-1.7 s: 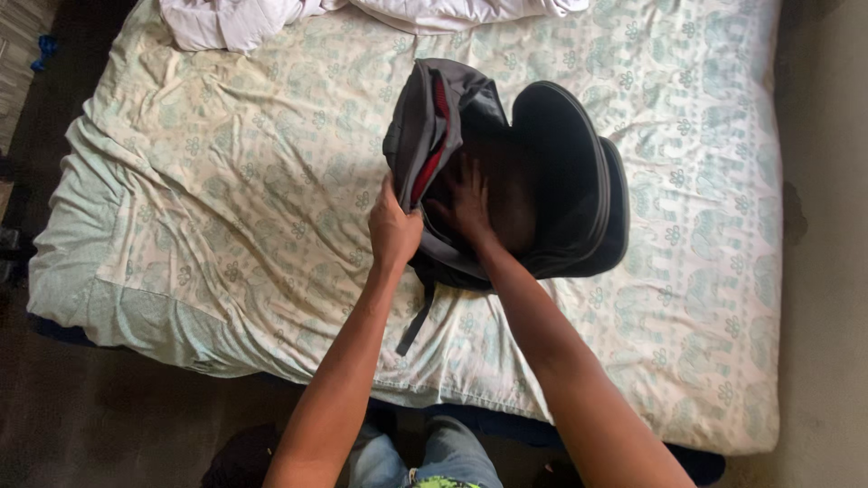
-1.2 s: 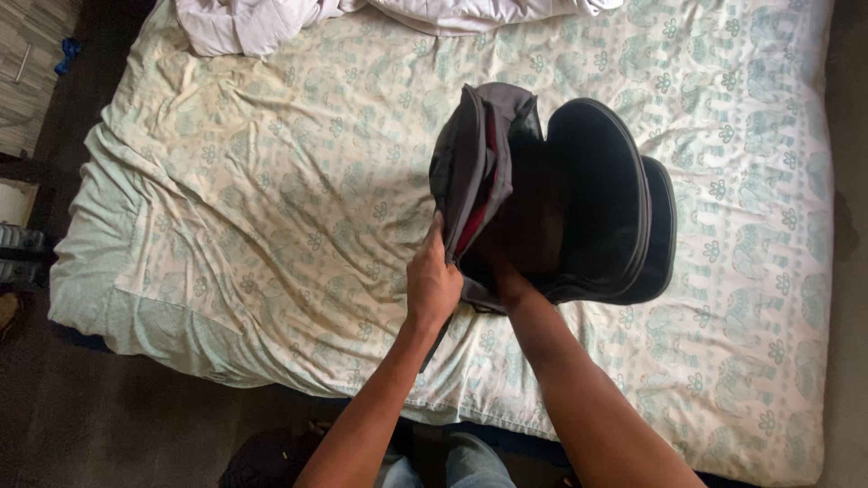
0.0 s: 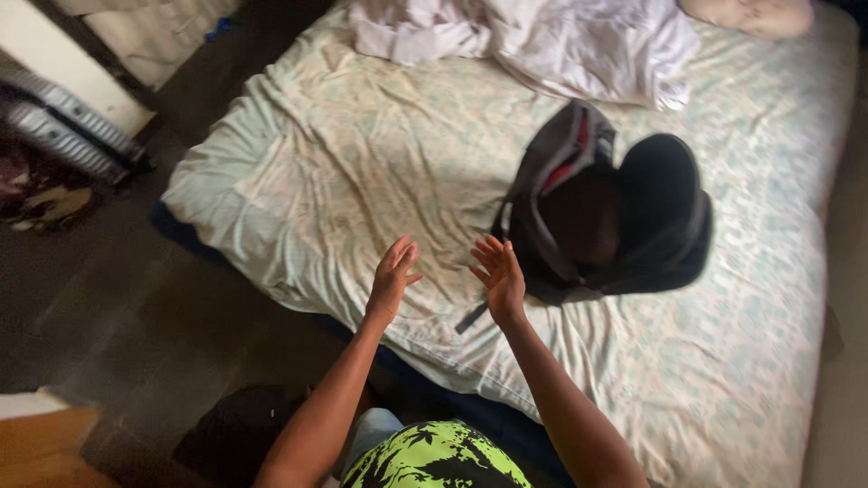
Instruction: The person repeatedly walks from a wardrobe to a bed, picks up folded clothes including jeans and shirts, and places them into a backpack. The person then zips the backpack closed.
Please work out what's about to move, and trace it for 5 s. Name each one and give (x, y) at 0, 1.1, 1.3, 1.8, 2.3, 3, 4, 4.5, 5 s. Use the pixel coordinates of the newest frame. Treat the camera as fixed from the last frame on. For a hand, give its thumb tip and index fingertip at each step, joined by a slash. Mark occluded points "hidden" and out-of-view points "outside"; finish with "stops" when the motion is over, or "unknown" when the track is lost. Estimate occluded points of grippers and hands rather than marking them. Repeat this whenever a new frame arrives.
left hand: (411, 247)/(405, 236) (74, 235)/(104, 230) (51, 194)/(79, 193) outside/(23, 100) (16, 8)/(52, 22) outside outside outside outside
right hand: (511, 246)/(487, 236) (171, 190)/(174, 202) (138, 147)/(141, 163) (93, 63)/(91, 79) (102, 11)/(107, 26) outside outside outside outside

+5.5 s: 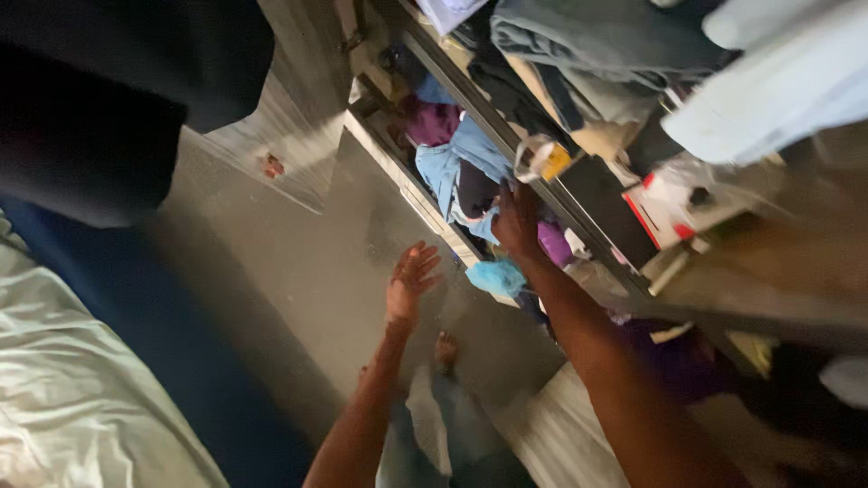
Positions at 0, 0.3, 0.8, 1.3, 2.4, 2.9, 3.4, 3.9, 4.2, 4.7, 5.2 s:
light blue folded jeans: (480, 146) (470, 143) (476, 144) (441, 284) outside outside outside outside outside outside outside
left hand: (412, 253)/(424, 242) (416, 252)/(426, 244) (429, 269)/(440, 260) (438, 297)/(450, 283) outside/(189, 473) outside outside outside outside outside outside
right hand: (499, 211)/(503, 177) (494, 165)/(493, 144) (511, 187)/(509, 150) (463, 330)/(457, 289) outside/(280, 470) outside/(57, 486) outside outside outside outside outside

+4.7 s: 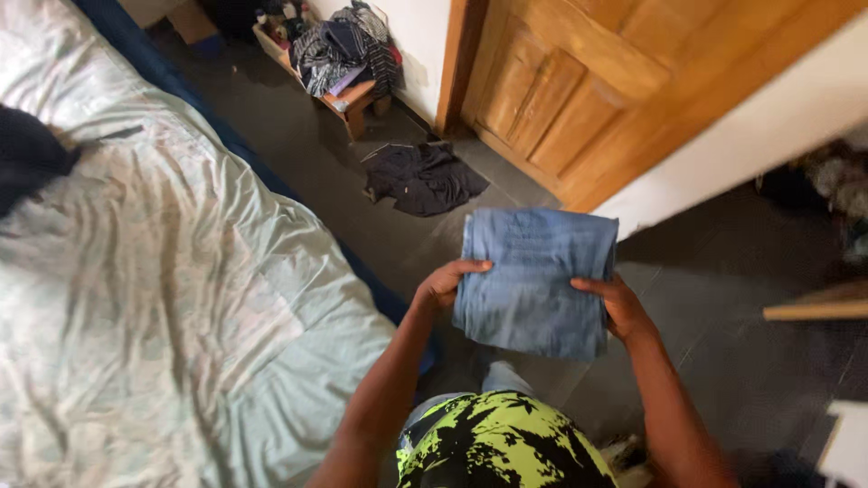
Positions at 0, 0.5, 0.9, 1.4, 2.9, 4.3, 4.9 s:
light blue folded jeans: (534, 282) (446, 118) (317, 21) outside outside outside outside
left hand: (487, 265)/(499, 267) (411, 117)/(419, 119) (294, 28)/(293, 27) outside outside outside outside
right hand: (577, 283)/(571, 265) (489, 69)/(474, 89) outside outside outside outside outside

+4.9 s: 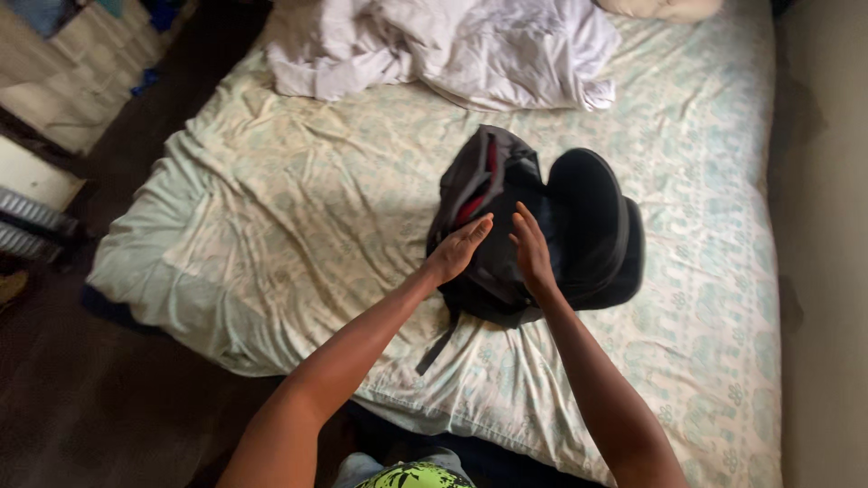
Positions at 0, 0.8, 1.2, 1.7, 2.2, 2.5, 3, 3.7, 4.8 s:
left hand: (486, 225)/(488, 215) (131, 355)/(176, 335) (11, 385)/(70, 362) outside outside outside outside outside outside
right hand: (523, 221)/(521, 207) (276, 306)/(282, 297) (149, 314)/(161, 317) (40, 235)/(56, 250) outside outside/(2, 149) (37, 43)/(52, 57) outside outside

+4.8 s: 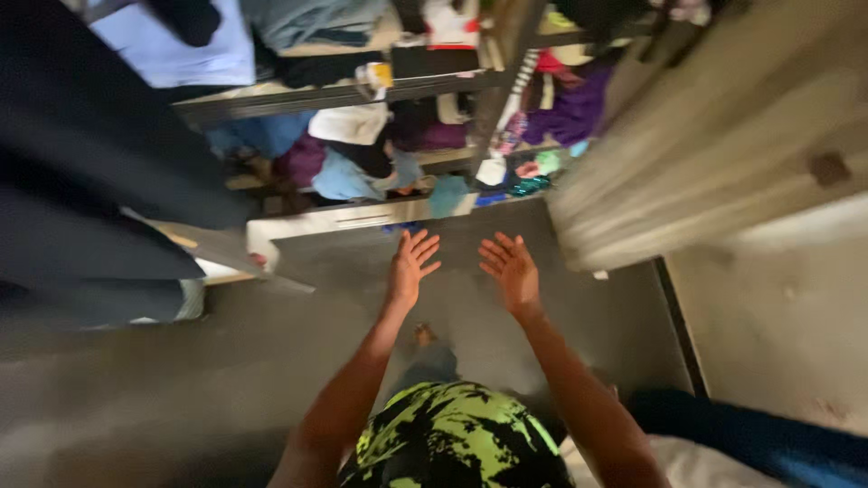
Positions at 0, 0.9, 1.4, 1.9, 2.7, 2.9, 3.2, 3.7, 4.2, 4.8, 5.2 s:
dark blue folded jeans: (260, 136) (260, 136) (260, 136) (260, 136) (266, 108) (287, 122) (330, 135) (370, 153) (371, 207) (422, 254) (397, 257)
left hand: (403, 237)/(424, 233) (351, 160)/(365, 150) (332, 161)/(338, 160) (312, 169)/(319, 167) (310, 177)/(318, 174) (313, 183)/(321, 179) (320, 197)/(324, 197) (348, 195)/(358, 184) (370, 238)/(358, 211) (443, 278)/(433, 267) (404, 291)/(402, 280)
right hand: (520, 240)/(496, 233) (421, 89)/(408, 109) (362, 121)/(356, 124) (295, 108)/(292, 107) (292, 98)/(284, 83) (312, 114)/(299, 106) (345, 118)/(337, 121) (361, 113)/(358, 125) (415, 179)/(403, 180) (475, 221)/(458, 226) (392, 216)/(387, 242)

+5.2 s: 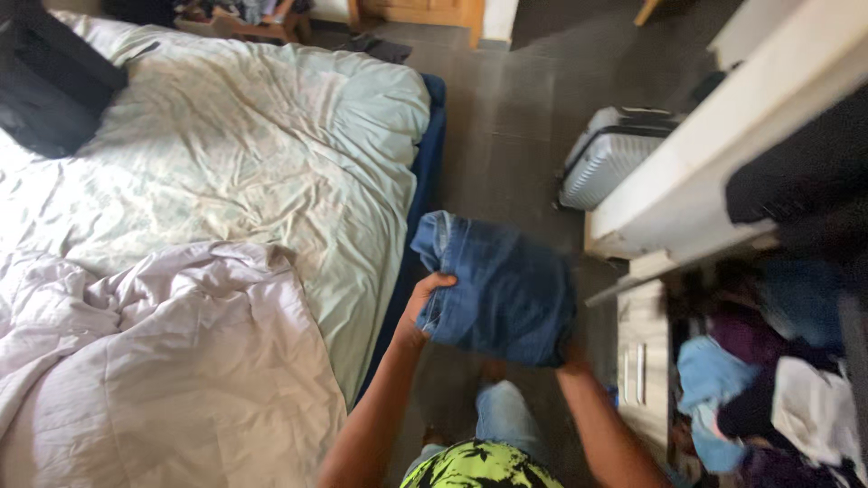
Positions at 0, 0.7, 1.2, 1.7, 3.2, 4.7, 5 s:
dark blue folded jeans: (496, 290) (545, 54) outside outside outside outside outside
left hand: (452, 277)/(465, 279) (505, 93)/(495, 105) outside/(477, 18) outside outside outside outside
right hand: (546, 275)/(515, 274) (551, 114)/(541, 120) outside/(527, 11) outside outside outside outside

